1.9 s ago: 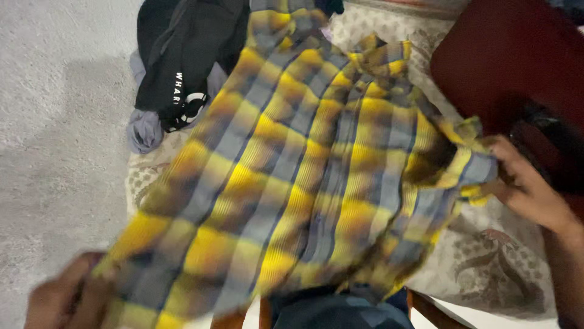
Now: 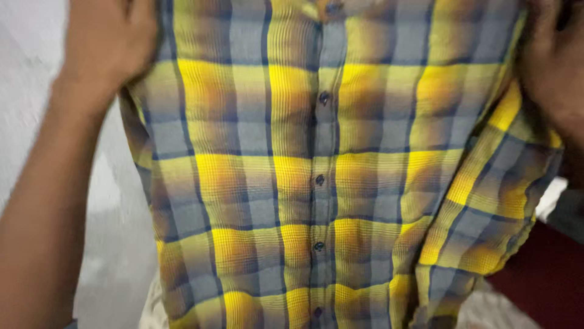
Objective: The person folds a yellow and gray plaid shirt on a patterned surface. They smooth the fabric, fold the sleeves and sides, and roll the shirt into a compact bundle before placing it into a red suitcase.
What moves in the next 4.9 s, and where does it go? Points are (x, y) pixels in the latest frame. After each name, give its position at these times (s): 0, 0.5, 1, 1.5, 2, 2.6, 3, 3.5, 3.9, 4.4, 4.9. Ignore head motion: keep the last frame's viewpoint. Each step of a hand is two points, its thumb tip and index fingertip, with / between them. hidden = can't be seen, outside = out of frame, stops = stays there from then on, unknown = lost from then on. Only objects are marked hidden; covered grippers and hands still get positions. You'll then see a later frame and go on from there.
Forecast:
yellow and gray plaid shirt: (324, 183) (333, 70) (322, 187) (318, 176) (330, 208) (346, 265) (339, 255) (323, 241) (327, 248) (331, 255) (328, 245)
left hand: outside outside (247, 140)/(246, 136) (261, 135)/(258, 131) (315, 167)/(296, 132) (310, 239)/(297, 214) (289, 218)/(275, 190) (278, 220)/(268, 194) (276, 221)/(264, 195) (262, 221)/(249, 197) (199, 287)/(160, 264)
right hand: outside outside (390, 118)/(397, 116) (380, 143)/(382, 139) (362, 170)/(374, 142) (387, 229)/(391, 201) (364, 206)/(376, 182) (313, 219)/(315, 190) (313, 220)/(315, 193) (315, 223)/(317, 196) (238, 211)/(232, 179)

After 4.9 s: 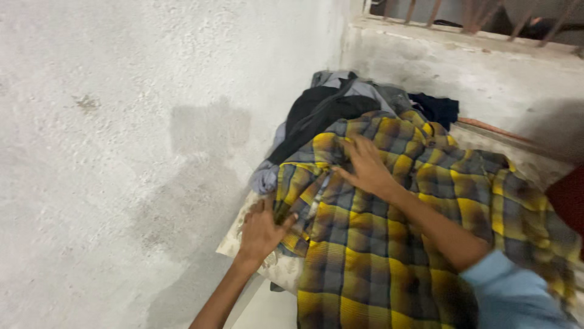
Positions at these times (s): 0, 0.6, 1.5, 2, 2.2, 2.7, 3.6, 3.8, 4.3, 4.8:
yellow and gray plaid shirt: (411, 228) (407, 233) (404, 229) (403, 217) (400, 220) (415, 243) (408, 233) (410, 225) (401, 224) (402, 217)
left hand: (295, 216)/(271, 188) (236, 174)/(232, 150) (259, 237)/(258, 210) (237, 219)/(228, 206) (231, 230)/(226, 222) outside (321, 183)/(332, 170) (315, 184)/(322, 173) (315, 185)/(322, 172) (314, 183)/(318, 174)
right hand: (337, 171)/(344, 143) (347, 149)/(348, 141) (357, 145)/(348, 131) (358, 116)/(358, 102) (358, 118)/(359, 107) (402, 153)/(395, 145) (403, 131)/(410, 137) (402, 126)/(402, 129) (409, 121)/(400, 114) (401, 107)/(396, 104)

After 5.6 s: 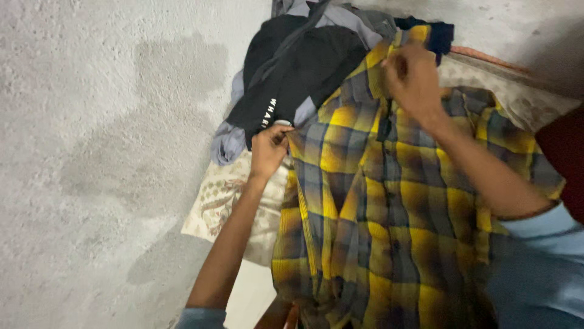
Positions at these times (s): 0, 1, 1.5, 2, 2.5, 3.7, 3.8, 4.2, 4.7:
yellow and gray plaid shirt: (392, 183) (420, 212) (420, 211) (421, 212) (420, 217) (418, 223) (416, 219) (407, 215) (407, 203)
left hand: (286, 141)/(292, 128) (306, 257)/(297, 251) (282, 257)/(282, 255) (308, 287)/(301, 256) (325, 310)/(320, 270) (285, 280)/(270, 256) (285, 271)/(269, 252) (284, 267)/(275, 253) (291, 282)/(285, 269)
right hand: (385, 67)/(394, 66) (373, 199)/(388, 173) (376, 216)/(388, 174) (372, 227)/(388, 183) (368, 251)/(379, 203) (391, 297)/(383, 297) (379, 243)/(372, 233) (306, 151)/(307, 137) (302, 156)/(301, 144)

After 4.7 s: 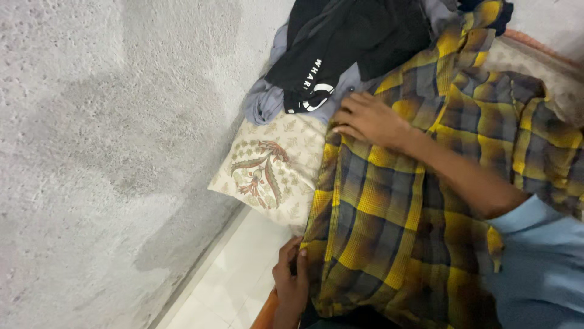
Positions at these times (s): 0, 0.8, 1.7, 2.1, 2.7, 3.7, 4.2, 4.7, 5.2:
yellow and gray plaid shirt: (438, 192) (449, 194) (440, 203) (444, 207) (437, 212) (427, 194) (432, 186) (424, 191) (442, 206)
left hand: (302, 251)/(298, 238) (318, 268)/(311, 255) (312, 272)/(304, 268) (304, 292)/(306, 281) outside/(310, 300) (351, 107)/(348, 84) (337, 100)/(332, 103) (341, 102)/(334, 97) (313, 206)/(308, 197)
right hand: (338, 127)/(338, 115) (365, 129)/(376, 121) (389, 210)/(390, 195) (388, 215)/(389, 199) (388, 214)/(390, 197) (418, 89)/(427, 91) (419, 45)/(420, 49) (411, 65)/(451, 43) (382, 241)/(394, 210)

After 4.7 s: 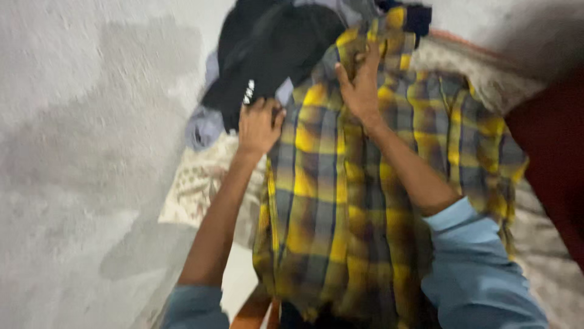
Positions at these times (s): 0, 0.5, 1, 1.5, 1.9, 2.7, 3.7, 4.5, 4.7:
yellow and gray plaid shirt: (379, 178) (386, 191) (382, 201) (386, 202) (383, 198) (384, 174) (380, 194) (379, 186) (380, 182)
left hand: (284, 110)/(278, 107) (271, 216)/(265, 208) (276, 262)/(265, 247) (273, 282)/(257, 249) (279, 283)/(274, 264) (307, 138)/(289, 104) (282, 276)/(268, 256) (286, 296)/(264, 272) (298, 281)/(275, 252)
right hand: (340, 64)/(369, 38) (338, 236)/(345, 203) (337, 247)/(331, 222) (334, 267)/(330, 238) (342, 278)/(334, 242) (320, 100)/(333, 61) (298, 159)/(276, 135) (282, 131)/(262, 122) (284, 133)/(266, 131)

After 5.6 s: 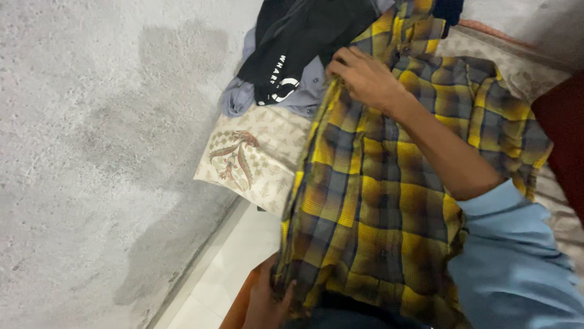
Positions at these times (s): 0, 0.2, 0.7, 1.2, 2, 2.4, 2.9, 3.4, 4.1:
yellow and gray plaid shirt: (406, 174) (397, 176) (392, 177) (403, 172) (374, 171) (383, 154) (378, 161) (401, 171) (397, 176)
left hand: (293, 283)/(276, 253) (289, 280)/(268, 247) (292, 279)/(281, 250) (294, 282)/(285, 255) (384, 137)/(393, 117) (420, 74)/(422, 50) (419, 77)/(425, 51) (472, 177)/(482, 152) (463, 255)/(475, 253)
right hand: (348, 84)/(331, 73) (374, 85)/(360, 59) (399, 95)/(391, 68) (310, 115)/(297, 90) (465, 89)/(495, 73) (482, 78)/(489, 77) (474, 84)/(498, 72) (498, 233)/(523, 228) (493, 307)/(488, 291)

